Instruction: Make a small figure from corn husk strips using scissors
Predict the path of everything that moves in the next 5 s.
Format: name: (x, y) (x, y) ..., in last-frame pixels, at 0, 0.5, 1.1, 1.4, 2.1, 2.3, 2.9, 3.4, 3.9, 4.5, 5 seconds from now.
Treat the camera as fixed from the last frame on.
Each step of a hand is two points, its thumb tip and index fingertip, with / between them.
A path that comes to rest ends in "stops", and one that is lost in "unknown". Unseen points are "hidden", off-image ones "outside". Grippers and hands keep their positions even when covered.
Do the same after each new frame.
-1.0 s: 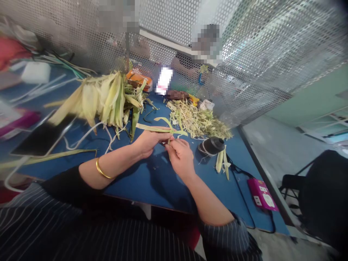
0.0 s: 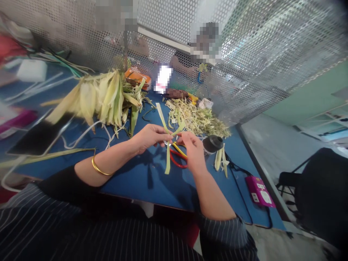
corn husk strip figure: (171, 136) (172, 143) (171, 142) (165, 132) (172, 135) (172, 135) (172, 137) (170, 138) (169, 140) (170, 140) (164, 127)
left hand: (173, 137)/(173, 141) (174, 145)/(174, 146) (175, 143)/(173, 146) (170, 126)/(169, 133) (174, 136)/(175, 134) (173, 138)/(174, 134) (173, 138)/(174, 137) (173, 142)/(172, 143) (175, 142)/(172, 145) (174, 138)/(170, 146) (169, 127)/(170, 123)
right hand: (182, 134)/(177, 139) (178, 136)/(177, 136) (182, 134)/(177, 135) (173, 139)/(173, 146) (174, 138)/(170, 140) (175, 137)/(173, 139) (178, 134)/(175, 132) (175, 138)/(173, 138) (195, 130)/(192, 137) (179, 135)/(175, 133) (206, 129)/(204, 123)

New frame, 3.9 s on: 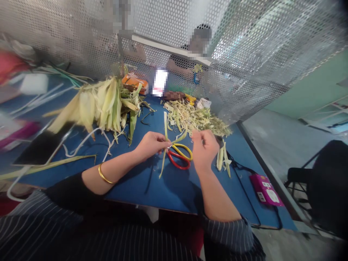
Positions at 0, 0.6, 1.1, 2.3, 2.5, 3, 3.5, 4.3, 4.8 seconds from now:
corn husk strip figure: (167, 143) (168, 143) (162, 130) (168, 134) (167, 132) (167, 143) (165, 142) (163, 138) (167, 139)
left hand: (173, 145)/(171, 148) (172, 141)/(169, 148) (166, 129)/(167, 126) (170, 135)/(171, 132) (168, 131)/(170, 130) (173, 146)/(174, 148) (168, 141)/(171, 143) (167, 134)/(170, 135) (171, 135)/(172, 138)
right hand: (192, 131)/(190, 138) (177, 137)/(173, 135) (202, 130)/(200, 123) (173, 141)/(170, 138) (173, 141)/(172, 142) (170, 143)/(173, 136) (170, 149)/(167, 150) (157, 155)/(150, 152) (175, 138)/(174, 139)

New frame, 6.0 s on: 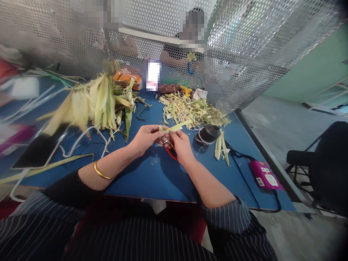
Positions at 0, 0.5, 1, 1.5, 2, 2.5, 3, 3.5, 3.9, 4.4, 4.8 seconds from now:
corn husk strip figure: (166, 130) (159, 128) (167, 135) (164, 132) (164, 129) (167, 134) (167, 134) (166, 136) (169, 140) (171, 144) (172, 146)
left hand: (167, 132)/(170, 129) (163, 129)/(163, 129) (167, 137)/(170, 138) (166, 133)/(164, 131) (165, 132)/(166, 130) (167, 134)/(168, 131) (166, 134)/(164, 133) (166, 136)/(165, 135) (166, 140)/(169, 139) (167, 144)/(169, 144) (169, 149)/(173, 152)
right hand: (169, 131)/(169, 135) (160, 143)/(154, 138) (172, 132)/(172, 135) (171, 132)/(173, 129) (168, 142)/(165, 127) (173, 129)/(171, 132) (171, 136)/(173, 139) (169, 135)/(172, 139) (169, 133)/(170, 136) (170, 137)/(171, 138) (177, 126)/(176, 130)

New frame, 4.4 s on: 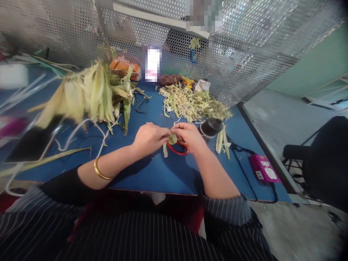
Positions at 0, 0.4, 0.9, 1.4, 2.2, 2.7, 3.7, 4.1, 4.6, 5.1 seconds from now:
corn husk strip figure: (172, 138) (173, 140) (172, 138) (169, 138) (169, 133) (160, 124) (162, 122) (159, 117) (160, 123) (167, 128)
left hand: (168, 137)/(170, 138) (170, 143)/(174, 145) (174, 139)/(170, 146) (174, 142)/(169, 147) (173, 134)/(166, 140) (168, 123)/(163, 128) (165, 123)/(164, 125) (161, 117)/(162, 118) (166, 121)/(161, 127) (169, 125)/(166, 133)
right hand: (171, 130)/(172, 131) (179, 119)/(177, 123) (183, 118)/(180, 122) (175, 121)/(171, 125) (177, 120)/(177, 124) (166, 129)/(168, 135) (160, 140)/(156, 141) (167, 131)/(167, 120) (166, 131)/(166, 136) (174, 122)/(172, 123)

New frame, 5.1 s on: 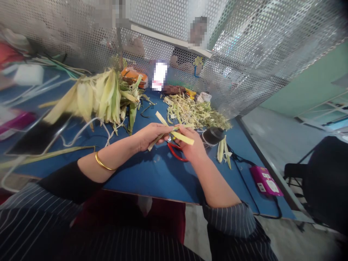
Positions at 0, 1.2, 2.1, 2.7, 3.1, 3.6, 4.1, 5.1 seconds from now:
corn husk strip figure: (172, 131) (173, 141) (171, 132) (173, 135) (174, 138) (172, 143) (170, 131) (169, 125)
left hand: (175, 128)/(171, 136) (179, 138)/(167, 146) (176, 128)/(176, 138) (176, 131)/(172, 140) (178, 139)/(172, 146) (176, 146)/(170, 151) (174, 130)/(172, 138) (172, 127)/(174, 124)
right hand: (180, 126)/(177, 127) (179, 127)/(179, 125) (195, 119)/(194, 118) (180, 126)/(179, 128) (176, 128)/(174, 133) (171, 133)/(171, 137) (186, 124)/(182, 124) (167, 134)/(167, 141)

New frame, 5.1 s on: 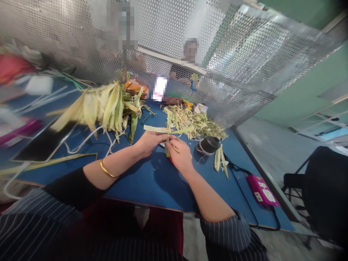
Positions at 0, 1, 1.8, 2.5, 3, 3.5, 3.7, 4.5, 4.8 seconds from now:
corn husk strip figure: (169, 134) (167, 136) (173, 147) (168, 139) (170, 149) (175, 153) (175, 151) (167, 133) (168, 134)
left hand: (171, 137)/(173, 133) (170, 136)/(170, 134) (176, 149)/(173, 152) (172, 139)/(172, 139) (175, 152)/(172, 155) (176, 156)/(170, 162) (176, 152)/(172, 158) (172, 134)/(171, 135) (171, 137)/(170, 134)
right hand: (167, 143)/(166, 149) (173, 141)/(172, 145) (178, 136)/(175, 140) (176, 141)/(176, 142) (171, 141)/(172, 139) (174, 139)/(177, 148) (177, 136)/(178, 142) (173, 140)/(173, 142) (167, 144)/(167, 150)

